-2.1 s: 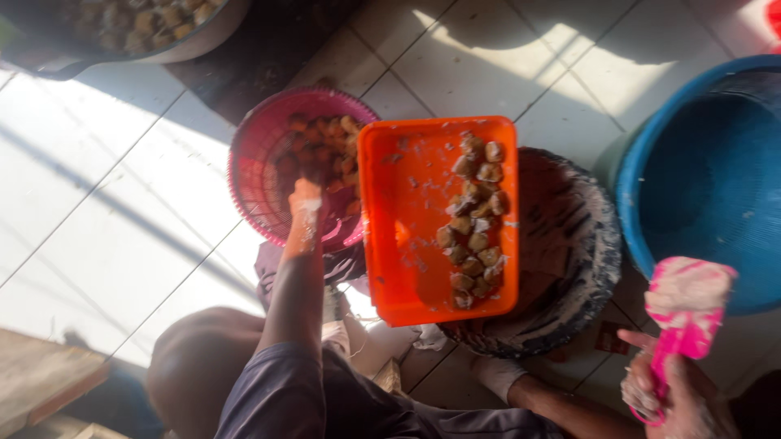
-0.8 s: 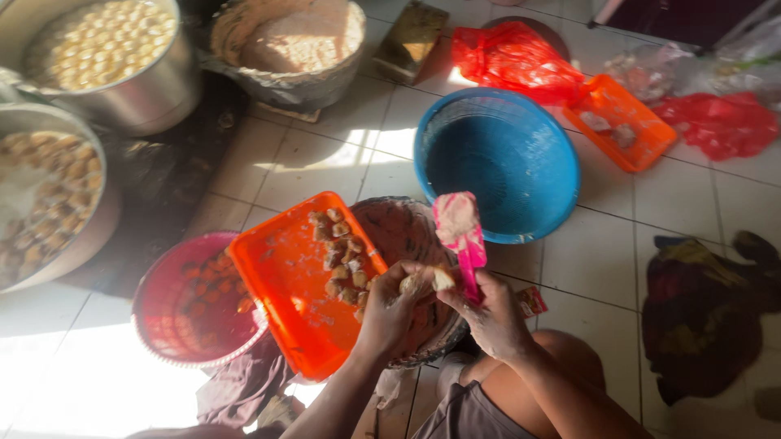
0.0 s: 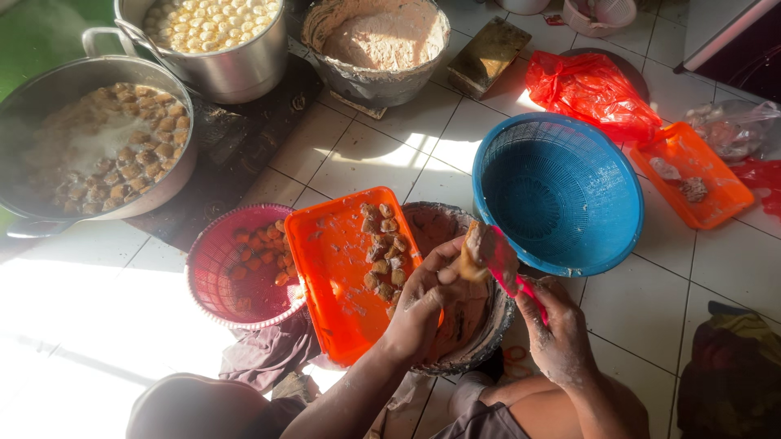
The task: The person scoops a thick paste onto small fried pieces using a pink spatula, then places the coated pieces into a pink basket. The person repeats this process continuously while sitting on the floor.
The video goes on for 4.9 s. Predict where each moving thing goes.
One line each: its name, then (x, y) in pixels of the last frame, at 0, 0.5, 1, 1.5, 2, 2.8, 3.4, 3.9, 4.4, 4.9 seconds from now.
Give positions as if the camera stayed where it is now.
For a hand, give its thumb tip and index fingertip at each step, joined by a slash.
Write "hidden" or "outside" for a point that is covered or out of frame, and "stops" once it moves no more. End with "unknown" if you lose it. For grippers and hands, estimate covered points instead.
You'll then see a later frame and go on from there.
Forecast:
pink spatula: (509, 274) (525, 282) (492, 267) (506, 272) (500, 318) (476, 374) (567, 335) (584, 285) (513, 272) (518, 290)
fried tofu piece: (472, 260) (453, 257) (357, 218) hidden hidden hidden hidden hidden hidden hidden
left hand: (457, 280)/(468, 243) (465, 271)/(459, 253) (365, 224)/(364, 220) (366, 225)/(360, 212) (302, 287)/(291, 281) (292, 286)/(284, 276) (300, 289)/(295, 278) (288, 272)/(276, 259) (490, 320)/(473, 293) (499, 325)/(497, 312)
right hand: (519, 294)/(513, 279) (536, 306)/(535, 287) (505, 296)/(488, 285) (513, 291)/(493, 288) (515, 322)/(522, 327) (498, 384)/(496, 386) (577, 370)/(569, 368) (585, 311)/(581, 320) (487, 319)/(497, 310) (505, 328)/(499, 325)

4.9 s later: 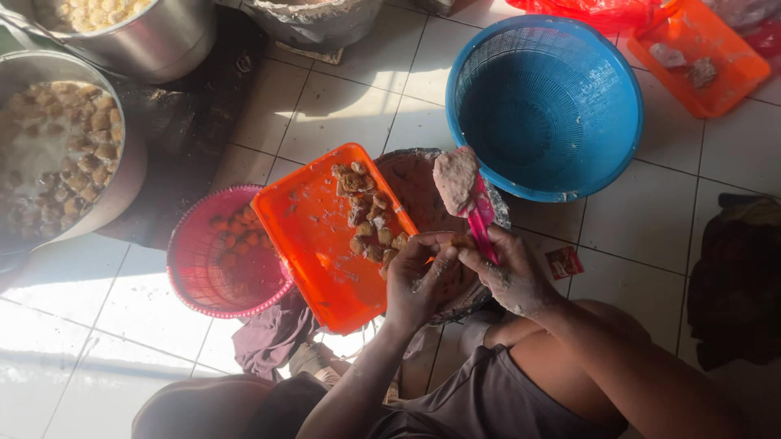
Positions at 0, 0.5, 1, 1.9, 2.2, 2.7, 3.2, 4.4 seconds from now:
pink spatula: (473, 213) (485, 213) (492, 206) (484, 226) (494, 230) (501, 231) (545, 203) (552, 194)
fried tofu piece: (459, 244) (461, 253) (470, 264) (433, 226) (428, 233) (366, 237) hidden hidden
left hand: (453, 252)/(452, 239) (454, 253)/(458, 248) (459, 264)/(466, 252) (415, 246)/(419, 218) (438, 253)/(426, 220) (372, 226)/(373, 224) (287, 204)/(275, 200) (242, 225)/(232, 232)
right hand: (462, 253)/(457, 252) (466, 251)/(472, 257) (475, 247)/(481, 252) (493, 245)/(489, 230) (501, 250)/(503, 228) (508, 246)/(511, 232) (557, 214)/(531, 235) (524, 212)/(520, 207)

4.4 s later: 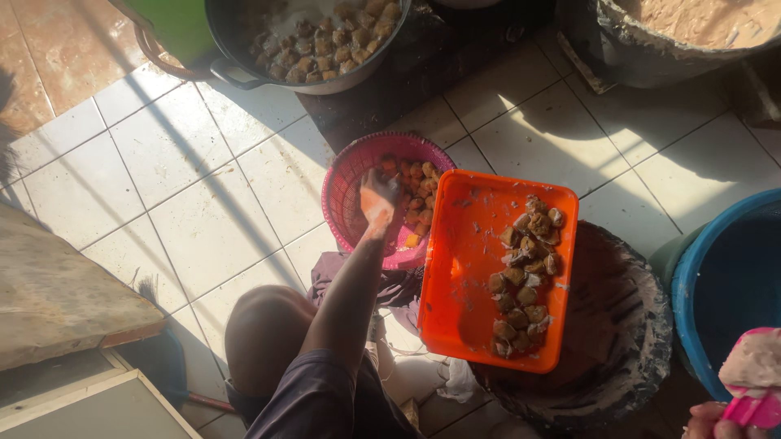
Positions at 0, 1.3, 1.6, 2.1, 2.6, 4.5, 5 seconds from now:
pink spatula: (750, 396) outside outside outside (752, 426) hidden (536, 406)
fried tofu piece: hidden (717, 392) (707, 409) (709, 382) (654, 348) hidden (513, 215)
left hand: (400, 175)/(387, 174) (747, 436)/(738, 417) outside/(774, 414) outside/(754, 398) (674, 381)/(719, 370) (411, 209)/(394, 206) (400, 211)/(388, 202)
right hand: (698, 385)/(690, 372) outside outside outside outside/(754, 430) (549, 388)/(545, 377) (563, 436)/(552, 426)

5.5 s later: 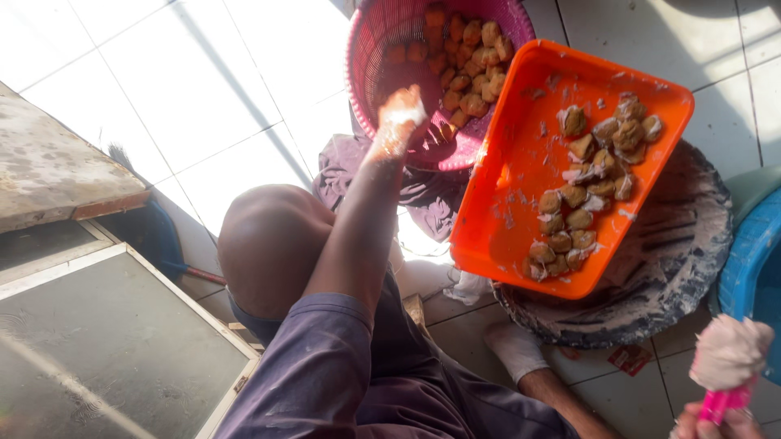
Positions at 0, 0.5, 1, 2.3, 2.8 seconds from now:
pink spatula: (722, 388) (728, 397) outside outside outside
fried tofu piece: hidden hidden (670, 92) outside outside
left hand: (417, 94)/(415, 94) (446, 101)/(426, 102) (637, 117)/(637, 109) outside outside
right hand: (699, 415)/(684, 394) (711, 425)/(703, 410) (773, 426)/(780, 423) outside/(754, 401) outside

